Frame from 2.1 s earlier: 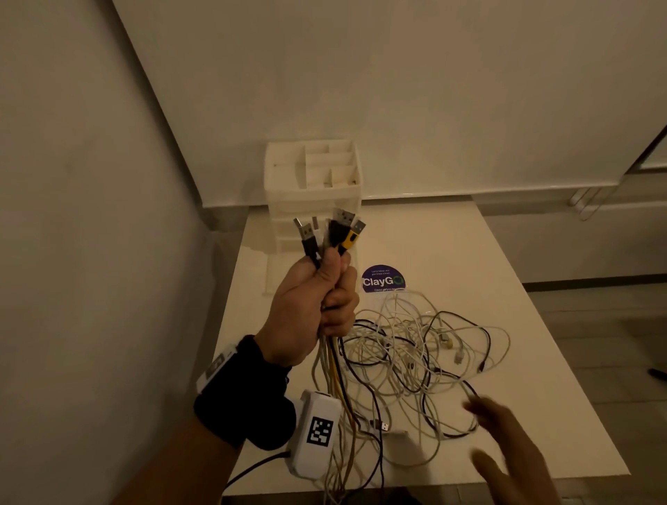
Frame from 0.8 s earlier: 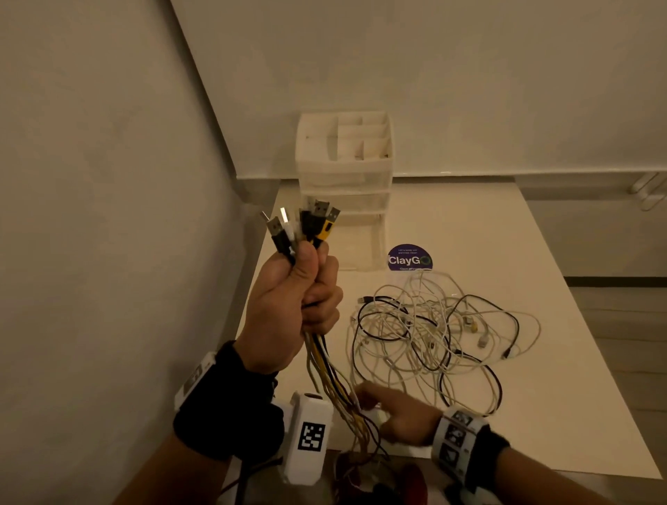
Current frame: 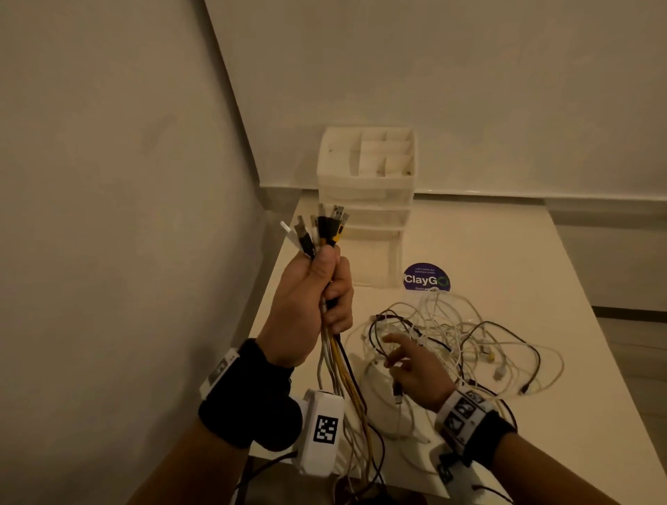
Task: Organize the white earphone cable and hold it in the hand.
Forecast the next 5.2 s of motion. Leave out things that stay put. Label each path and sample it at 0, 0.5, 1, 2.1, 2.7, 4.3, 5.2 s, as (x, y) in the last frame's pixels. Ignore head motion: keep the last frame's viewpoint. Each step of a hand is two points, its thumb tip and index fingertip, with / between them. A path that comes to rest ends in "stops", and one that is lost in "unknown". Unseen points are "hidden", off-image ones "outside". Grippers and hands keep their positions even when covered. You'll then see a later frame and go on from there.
bundle of USB cables: (328, 312) (383, 279) (401, 272) (406, 276) (326, 249) (370, 275) (364, 328)
thin dark cable: (464, 338) (450, 298) (500, 293) (449, 295) (420, 288) (444, 260) (375, 390)
left hand: (329, 247)/(329, 280) (416, 247)/(409, 244) (424, 217)/(433, 240) (447, 245)/(448, 235) (357, 196)/(359, 197) (406, 230)/(409, 244) (390, 281)/(377, 301)
right hand: (393, 368)/(381, 342) (446, 286)/(434, 280) (419, 249)/(424, 264) (455, 250)/(455, 277) (464, 293)/(490, 318) (474, 295)/(460, 321) outside/(515, 461)

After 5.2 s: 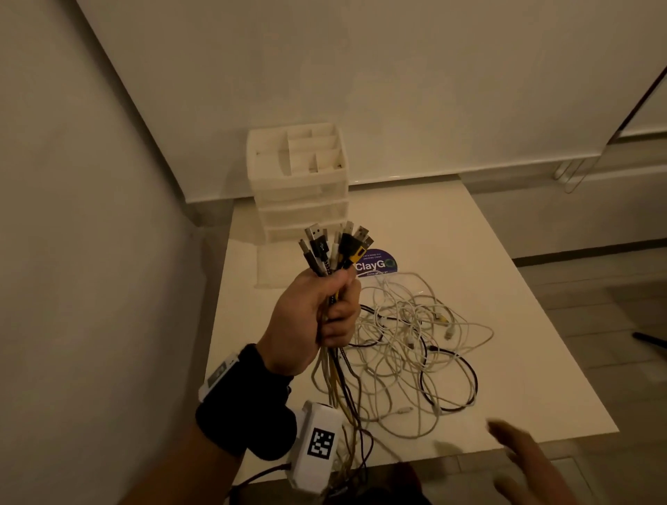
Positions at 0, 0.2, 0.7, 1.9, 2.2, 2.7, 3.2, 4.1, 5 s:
bundle of USB cables: (329, 323) (352, 338) (330, 355) (277, 303) (272, 277) (293, 269) (357, 248) (328, 251) (360, 259)
thin dark cable: (352, 380) (374, 393) hidden hidden hidden hidden hidden hidden hidden
black USB cable: (425, 354) (425, 354) (425, 354) (425, 354) (360, 329) (362, 282) (409, 238) (414, 223) (443, 236)
left hand: (345, 271)/(337, 293) (372, 280)/(354, 307) (335, 290)/(340, 315) (270, 241)/(282, 265) (262, 223)/(272, 246) (279, 216)/(293, 237) (380, 202)/(373, 217) (309, 184)/(329, 213) (389, 219)/(398, 218)
right hand: (484, 473)/(481, 407) (354, 401)/(347, 347) (320, 427)/(349, 464) (340, 278)/(332, 281) (346, 297)/(346, 293) (358, 265)/(355, 263) (400, 209)/(393, 216) (388, 277)/(385, 290) (400, 211)/(405, 239)

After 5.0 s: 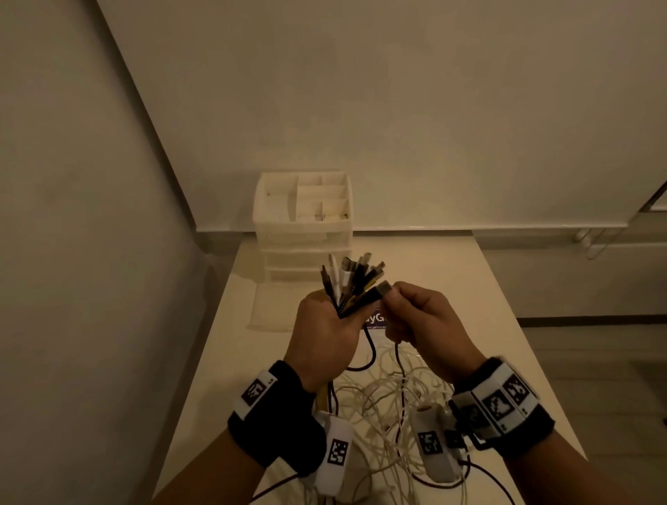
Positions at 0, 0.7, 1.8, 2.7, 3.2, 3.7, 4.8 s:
bundle of USB cables: (338, 338) (317, 338) (308, 343) (265, 324) (205, 359) (211, 405) (203, 429)
black USB cable: (400, 364) (375, 368) (220, 327) (318, 273) outside outside hidden
left hand: (374, 296)/(381, 299) (361, 298)/(363, 287) (353, 305)/(355, 302) (288, 262)/(286, 280) (218, 299)/(218, 311) (220, 321)/(229, 345) (148, 375)/(174, 389)
right hand: (386, 289)/(389, 319) (392, 310)/(414, 341) (382, 310)/(405, 344) (386, 324)/(379, 338) unknown

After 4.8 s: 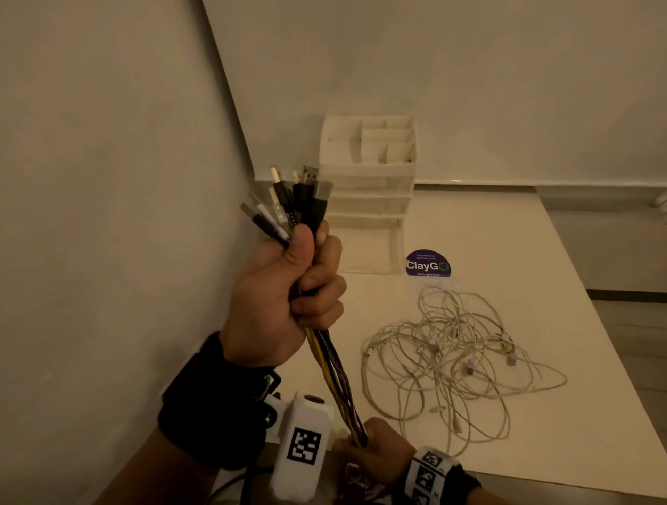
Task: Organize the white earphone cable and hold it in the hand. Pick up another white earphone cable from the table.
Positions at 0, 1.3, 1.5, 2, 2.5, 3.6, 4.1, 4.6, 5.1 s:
bundle of USB cables: (311, 312) (335, 301) (337, 298) (349, 291) (375, 272) (343, 226) (422, 267) (319, 216) (430, 274)
white cable: (401, 401) (401, 401) (412, 403) (421, 351) (425, 285) (423, 269) (481, 264) (414, 211) (494, 268)
left hand: (315, 225)/(323, 248) (345, 234)/(351, 255) (348, 231)/(352, 253) (362, 222)/(361, 247) (398, 217)/(392, 236) (308, 153)/(342, 186) (462, 239)/(470, 244) (327, 156)/(340, 181) (474, 250)/(481, 249)
right hand: (330, 445)/(365, 462) (449, 426)/(438, 383) (443, 417)/(432, 393) (434, 342)/(427, 318) (443, 260)/(429, 261) (449, 300)/(453, 327) (464, 234)/(472, 258) (476, 266)/(480, 293) (479, 242)/(500, 267)

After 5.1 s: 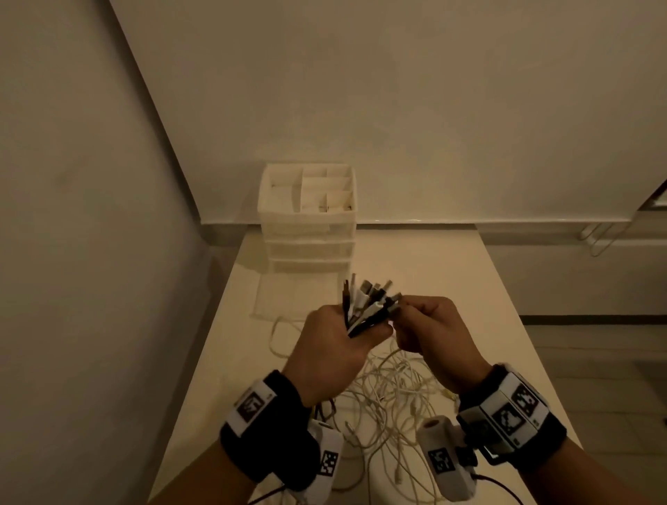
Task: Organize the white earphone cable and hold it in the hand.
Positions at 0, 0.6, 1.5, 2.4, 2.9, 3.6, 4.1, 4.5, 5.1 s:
bundle of USB cables: (342, 349) (251, 307) (282, 311) hidden hidden (215, 400) (239, 375) (255, 367) (278, 378)
white cable: (391, 352) (338, 291) (357, 282) hidden hidden hidden hidden hidden hidden
left hand: (386, 321)/(391, 320) (274, 251)/(272, 265) (309, 254)/(310, 273) unknown
right hand: (392, 311)/(413, 337) (400, 331)/(406, 360) (408, 312)/(408, 335) unknown

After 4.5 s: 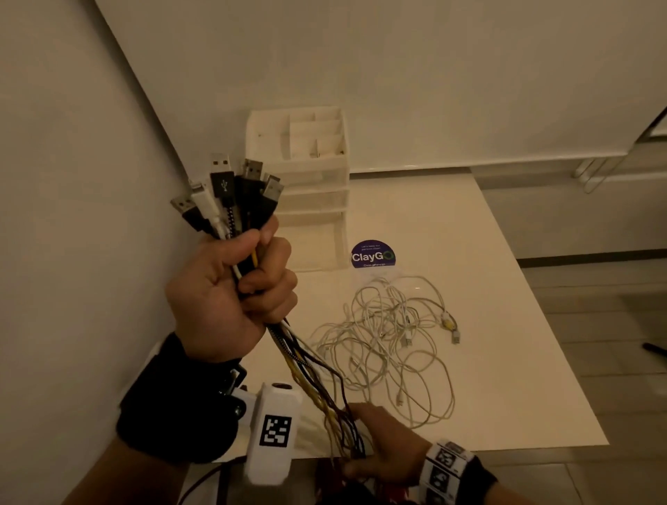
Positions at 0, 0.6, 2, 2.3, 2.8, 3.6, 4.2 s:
bundle of USB cables: (261, 302) (285, 296) (314, 255) (304, 257) (308, 268) (342, 252) (340, 249)
white cable with yellow plug: (415, 325) (415, 325) (419, 298) (407, 304) (379, 294) (364, 240) (389, 270)
left hand: (268, 234)/(269, 246) (296, 234)/(295, 240) (331, 196)/(315, 217) (315, 198)/(305, 219) (319, 211)/(301, 234) (356, 195)/(369, 237) (387, 219)/(378, 225)
right hand: (344, 466)/(343, 416) (388, 397)/(368, 369) (447, 289)/(430, 296) (429, 298)/(410, 307) (379, 286)/(375, 287) (370, 249)/(365, 246) (402, 256)/(434, 268)

